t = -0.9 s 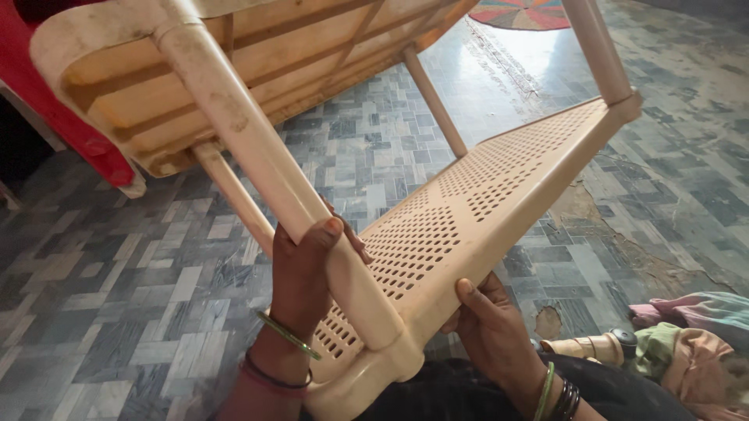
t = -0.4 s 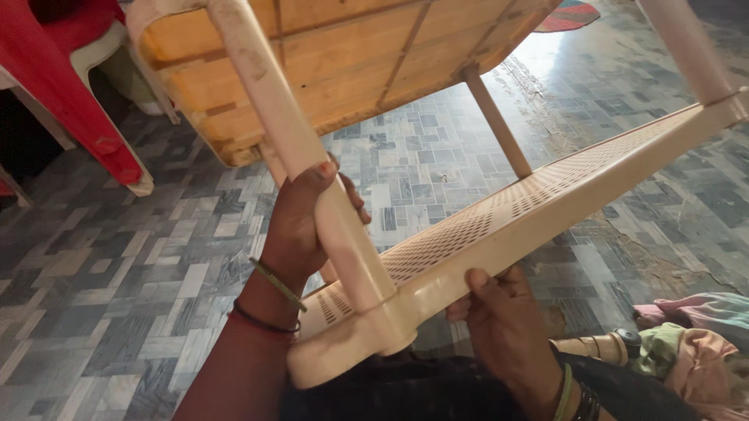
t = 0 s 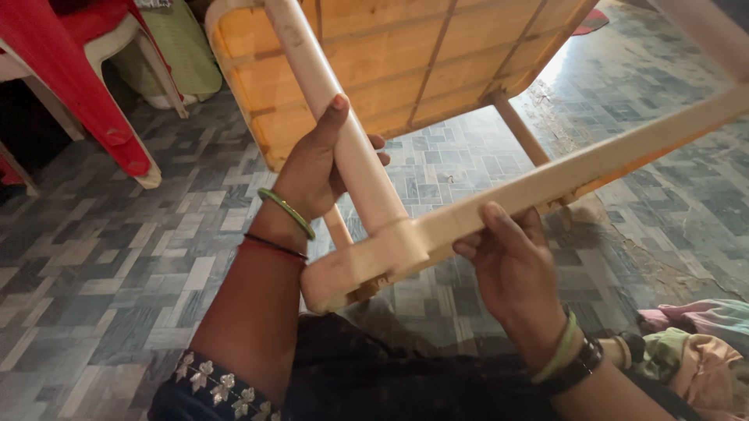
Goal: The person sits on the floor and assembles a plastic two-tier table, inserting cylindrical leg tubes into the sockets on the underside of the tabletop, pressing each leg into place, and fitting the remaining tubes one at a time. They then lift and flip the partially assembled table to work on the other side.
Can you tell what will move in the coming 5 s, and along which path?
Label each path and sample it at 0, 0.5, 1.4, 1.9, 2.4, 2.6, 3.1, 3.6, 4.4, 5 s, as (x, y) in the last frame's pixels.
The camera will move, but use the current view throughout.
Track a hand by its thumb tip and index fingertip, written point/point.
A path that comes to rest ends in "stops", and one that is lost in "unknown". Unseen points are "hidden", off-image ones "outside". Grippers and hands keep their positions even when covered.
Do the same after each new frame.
beige plastic two-tier table: (468, 134) (462, 136) (449, 142) (449, 144) (492, 167) (513, 172) (521, 166) (509, 168) (523, 170) (525, 109)
left hand: (334, 100)/(365, 128) (303, 197)/(305, 186) (292, 258)/(305, 232) (291, 262)/(302, 235) (239, 248)/(265, 241) (260, 246)/(288, 233) (384, 280)/(337, 247) (313, 262)/(284, 263) (299, 246)/(305, 249) (273, 139)/(282, 164)
right hand: (494, 209)/(492, 204) (445, 118)/(449, 126) (521, 152)/(529, 149) (519, 149)/(527, 154) (554, 211)/(564, 219) (578, 214)/(592, 228) (571, 246)/(584, 239) (561, 281)/(563, 276) (547, 263)/(553, 262) (594, 153)/(606, 156)

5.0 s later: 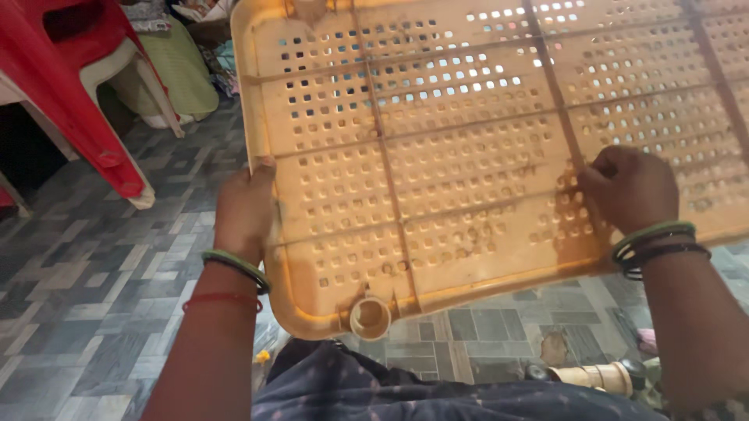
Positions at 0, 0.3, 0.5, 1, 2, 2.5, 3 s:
beige plastic two-tier table: (515, 129) (473, 141) (469, 154) (466, 154) (489, 189) (498, 199) (498, 199)
left hand: (269, 159)/(277, 183) (275, 160)/(271, 149) (294, 166)/(274, 149) (417, 207)/(402, 189) (376, 237)/(375, 227) (479, 355)/(469, 309) (469, 358)/(470, 336)
right hand: (583, 171)/(594, 174) (541, 151)/(536, 149) (505, 145)/(503, 151) (496, 178)/(506, 153) (513, 252)/(511, 242) (557, 290)/(557, 281) (548, 337)/(546, 331)

